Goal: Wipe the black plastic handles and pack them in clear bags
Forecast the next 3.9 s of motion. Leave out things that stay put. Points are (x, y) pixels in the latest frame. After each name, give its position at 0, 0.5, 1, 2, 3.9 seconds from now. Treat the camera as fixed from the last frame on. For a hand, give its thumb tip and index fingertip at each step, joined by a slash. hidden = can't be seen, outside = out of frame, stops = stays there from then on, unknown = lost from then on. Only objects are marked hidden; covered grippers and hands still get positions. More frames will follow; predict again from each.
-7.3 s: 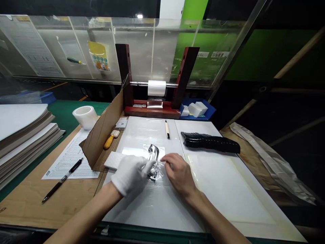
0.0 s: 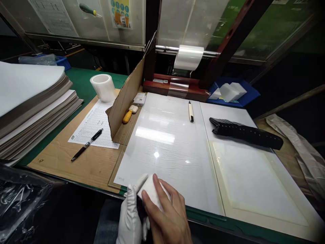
white sponge pad: (149, 190) (169, 181) (164, 199) (170, 181) (160, 175)
curved black plastic handle: (142, 210) (145, 194) (152, 207) (150, 199) (138, 200)
left hand: (134, 183)/(146, 178) (144, 185)/(151, 183) (147, 187)/(149, 178) (154, 204)/(152, 198) (148, 197)/(151, 182)
right hand: (166, 197)/(153, 182) (175, 192)/(169, 176) (174, 209)/(158, 192) (171, 198)/(159, 183) (151, 197)/(140, 183)

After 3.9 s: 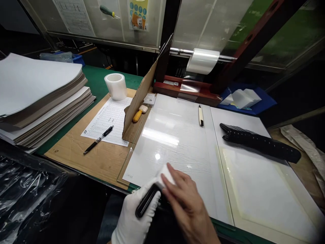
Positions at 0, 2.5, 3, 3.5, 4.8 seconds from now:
white sponge pad: (167, 176) (145, 135) stops
curved black plastic handle: (149, 199) (194, 178) (175, 169) (158, 160) (181, 149)
clear plastic bag tubing: (190, 86) (190, 86) (194, 89) (194, 104) (195, 118)
left hand: (159, 196)/(161, 182) (222, 180)/(212, 175) unknown
right hand: (162, 197)/(153, 182) (206, 203)/(230, 179) (180, 95)/(185, 86) (192, 141)/(183, 137) (199, 145)/(200, 142)

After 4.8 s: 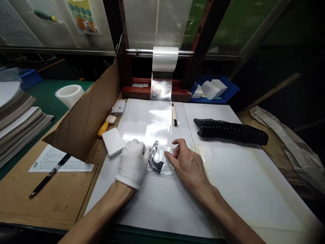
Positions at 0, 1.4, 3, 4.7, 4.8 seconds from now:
white sponge pad: (113, 142) (113, 142) (131, 242) (144, 209) (146, 207)
curved black plastic handle: hidden (128, 239) outside (115, 243) (118, 242)
left hand: (148, 146)/(144, 153) outside/(133, 234) outside/(123, 231) (101, 224)/(126, 206) (101, 227)/(127, 206)
right hand: (168, 151)/(170, 147) (157, 231)/(151, 228) outside/(119, 238) outside/(122, 227) (141, 242)/(125, 223)

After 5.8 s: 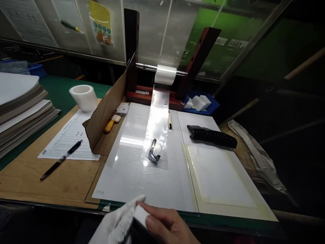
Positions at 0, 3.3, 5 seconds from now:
white sponge pad: (142, 216) (135, 190) (122, 142)
curved black plastic handle: (136, 230) (116, 222) hidden
left hand: (126, 192)/(137, 188) (127, 208)/(135, 199) unknown
right hand: (153, 219)/(146, 203) (136, 209)/(122, 195) unknown

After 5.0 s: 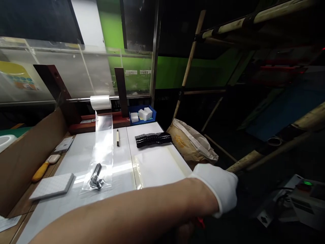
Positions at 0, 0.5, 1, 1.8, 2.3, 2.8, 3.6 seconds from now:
curved black plastic handle: hidden (164, 181) (92, 178) (102, 164) (100, 161) stops
clear plastic bag tubing: (102, 149) (102, 149) (102, 149) (102, 149) (102, 149) (101, 134) (96, 120)
cream utility knife: (118, 138) (118, 138) (118, 138) (116, 134) (109, 131) (113, 132) (110, 137)

